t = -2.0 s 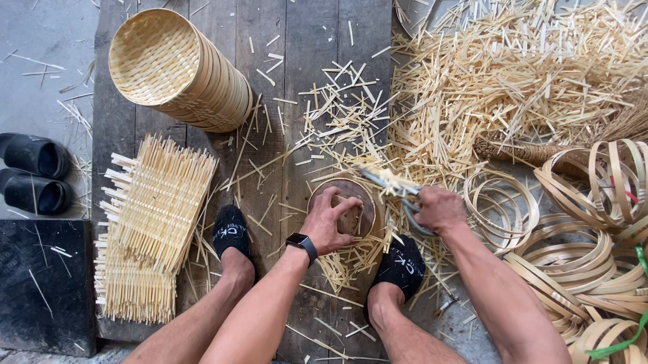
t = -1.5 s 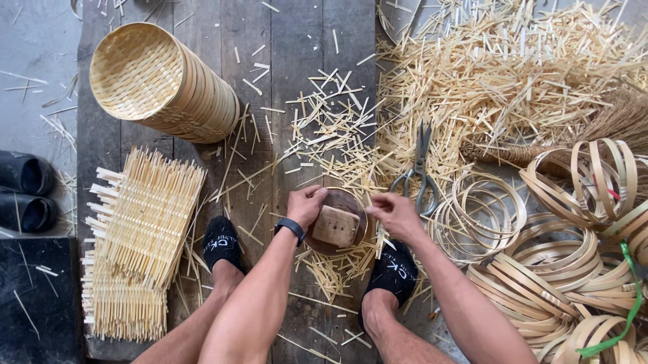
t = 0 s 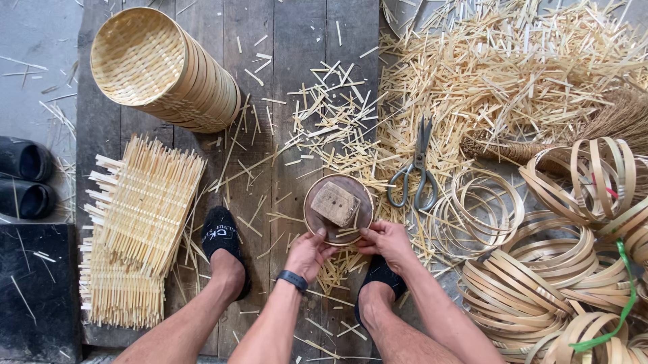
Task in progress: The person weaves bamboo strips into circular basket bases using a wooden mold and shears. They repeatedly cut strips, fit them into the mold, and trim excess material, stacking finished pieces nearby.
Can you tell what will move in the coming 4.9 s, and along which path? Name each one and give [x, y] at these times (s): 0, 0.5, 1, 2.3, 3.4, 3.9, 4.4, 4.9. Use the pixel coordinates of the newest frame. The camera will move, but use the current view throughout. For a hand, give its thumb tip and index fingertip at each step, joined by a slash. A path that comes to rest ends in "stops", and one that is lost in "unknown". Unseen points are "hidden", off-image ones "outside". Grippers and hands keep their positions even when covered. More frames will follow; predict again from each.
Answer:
round wooden mold: [337, 208] [336, 208] [352, 213] [322, 215] [321, 240] stops
round woven bamboo basket: [338, 209] [333, 207] [341, 201] [273, 193] [332, 194] [140, 54] stops
left hand: [322, 229]/[325, 229] [313, 227]/[309, 212] [330, 198]/[333, 190] [227, 176]/[243, 176] [333, 236]/[343, 218] [153, 98]/[164, 89] [152, 99]/[162, 90] [157, 105]/[163, 96]
right hand: [363, 229]/[362, 229] [365, 224]/[371, 213] [339, 229]/[367, 210] [356, 204]/[357, 198] [384, 239]/[383, 237] [386, 238]/[387, 236] stops

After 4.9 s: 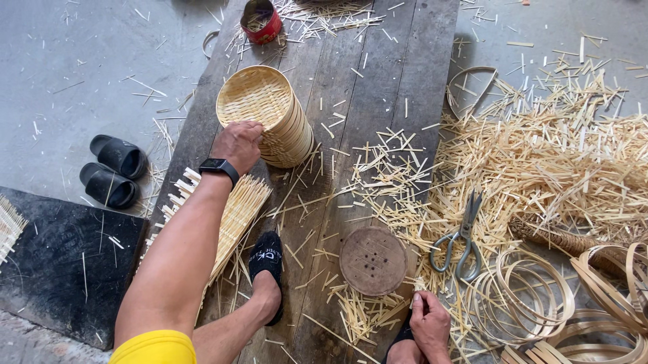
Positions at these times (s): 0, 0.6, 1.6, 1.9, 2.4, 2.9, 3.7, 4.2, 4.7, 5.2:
woven bamboo mat: [225, 214] [209, 213] [353, 240] [376, 257] [378, 251] [382, 259] stops
bamboo ring: hidden hidden hidden hidden hidden [532, 280] outside outside [386, 318] [382, 308]
left hand: [256, 137]/[262, 131] [262, 220]/[248, 196] [336, 269]/[344, 259] [370, 309]/[378, 286] [342, 248]/[338, 241] [343, 237]/[311, 208] [474, 256]/[497, 334] [370, 249]/[377, 304] [353, 244]/[348, 264] [345, 238]/[336, 260]
right hand: [417, 296]/[417, 295] [418, 295]/[419, 294] [449, 275]/[417, 271] [405, 274]/[408, 266] [406, 267]/[412, 257] [527, 294]/[538, 283] outside/[462, 359] [383, 314]/[396, 301] [456, 280]/[454, 314] [449, 272]/[430, 298]

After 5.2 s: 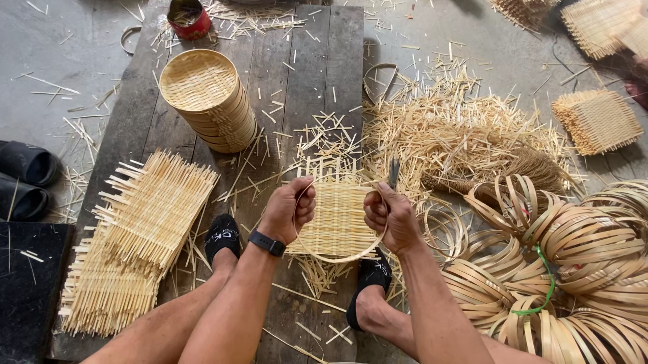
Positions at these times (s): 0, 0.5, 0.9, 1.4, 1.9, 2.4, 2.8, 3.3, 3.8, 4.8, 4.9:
woven bamboo mat: [336, 215] [336, 215] [336, 215] [336, 215] [336, 215] [336, 215] [336, 215] [336, 215] [326, 188] [323, 207] [322, 207]
bamboo ring: [340, 222] [339, 219] [335, 214] [328, 213] [328, 213] [328, 214] [328, 215] [327, 214] [327, 206] [322, 216] [321, 215]
left hand: [304, 178]/[301, 194] [298, 174]/[301, 189] [294, 181]/[296, 196] [299, 195]/[296, 201] [299, 208]/[296, 204] [300, 212]/[296, 208] [299, 214]/[294, 209] [298, 212]/[293, 207] [321, 181]/[322, 179] [320, 186]/[316, 191] [319, 186]/[313, 194]
right hand: [382, 183]/[373, 205] [381, 189]/[371, 205] [379, 194]/[369, 209] [360, 203]/[361, 205] [355, 211]/[357, 207] [359, 211]/[360, 208] [356, 213]/[359, 209] [353, 211]/[356, 208] [309, 226]/[312, 192] [330, 185]/[332, 196] [329, 183]/[334, 199]

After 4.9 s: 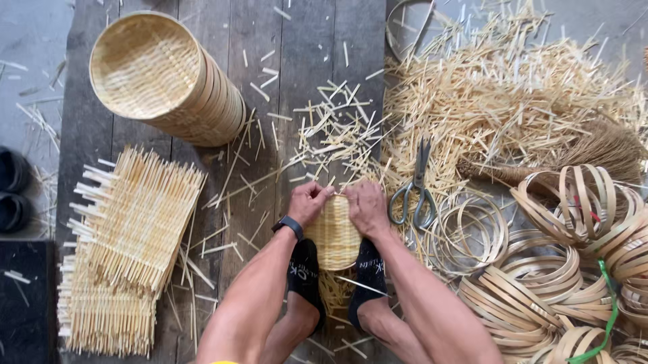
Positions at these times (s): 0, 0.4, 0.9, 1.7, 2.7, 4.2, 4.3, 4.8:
metal shears: [417, 185] [417, 185] [417, 185] [426, 205] [387, 228] [382, 226] [391, 230] [396, 234]
woven bamboo mat: [335, 229] [333, 231] [333, 238] [345, 232] [347, 237] [337, 233] stops
left hand: [332, 189]/[325, 197] [332, 192]/[328, 197] [332, 263]/[345, 260] [361, 262]/[342, 215] [354, 265]/[343, 216] [346, 257]/[334, 214] [338, 264]/[339, 218] [353, 270]/[331, 218]
right hand: [345, 189]/[352, 205] [342, 187]/[342, 200] [460, 237]/[467, 235] [417, 225]/[416, 216] [395, 238]/[414, 227] [394, 229]/[407, 225] [406, 227]/[416, 228] [413, 230]/[415, 227]

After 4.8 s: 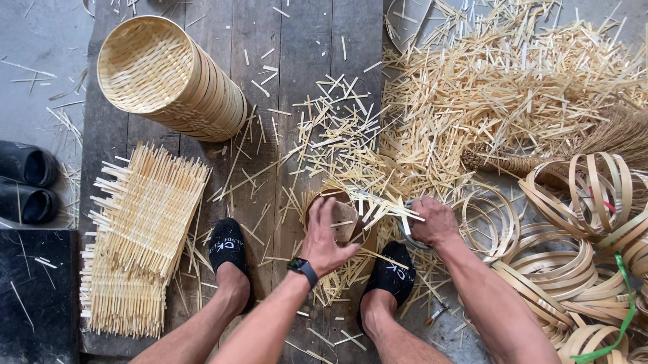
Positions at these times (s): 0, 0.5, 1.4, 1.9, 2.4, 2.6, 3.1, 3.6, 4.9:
metal shears: [399, 215] [404, 215] [392, 211] [395, 214] [402, 217] [410, 199] [433, 236] [465, 149] [412, 185]
round wooden mold: [338, 217] [342, 219] [338, 219] [338, 220] [338, 221] [338, 220] [342, 220] [344, 220] [344, 236]
woven bamboo mat: [337, 215] [340, 217] [337, 218] [338, 219] [338, 221] [338, 220] [342, 220] [344, 219] [346, 232]
left hand: [351, 247]/[329, 197] [346, 244]/[344, 200] [341, 253]/[355, 214] [347, 252]/[355, 217] [343, 255]/[356, 228] [348, 255]/[359, 224] [353, 248]/[344, 199] [354, 248]/[346, 199] [323, 192]/[320, 187]
right hand: [416, 212]/[418, 209] [419, 215]/[422, 211] [412, 212]/[418, 208] [413, 214]/[420, 212] [408, 218]/[424, 221] [411, 214]/[435, 221] [435, 253]/[448, 251] [452, 161]/[476, 176] [372, 229]/[379, 223]

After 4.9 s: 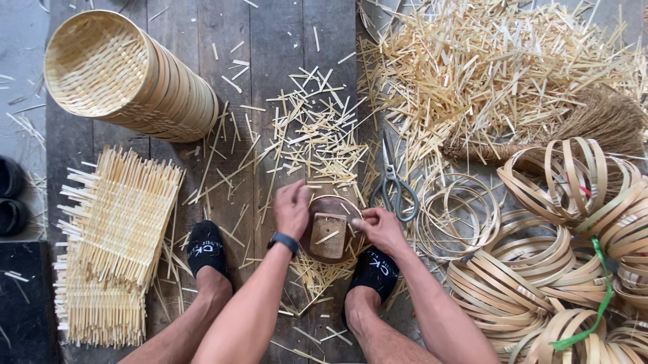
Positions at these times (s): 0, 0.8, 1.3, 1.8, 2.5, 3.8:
round wooden mold: [328, 232] [324, 218] [325, 219] [354, 221] [360, 238] [370, 234]
woven bamboo mat: [330, 227] [325, 220] [322, 219] [338, 208] [292, 202] [110, 53]
left hand: [305, 189]/[302, 183] [309, 239]/[313, 236] [303, 235]/[303, 226] [333, 212]/[329, 197] [328, 218]/[312, 194] [125, 98]/[133, 87]
right hand: [356, 223]/[364, 217] [356, 228]/[356, 225] [357, 222]/[360, 220] [342, 228]/[346, 214] [369, 249]/[367, 220] [382, 241]/[373, 227]

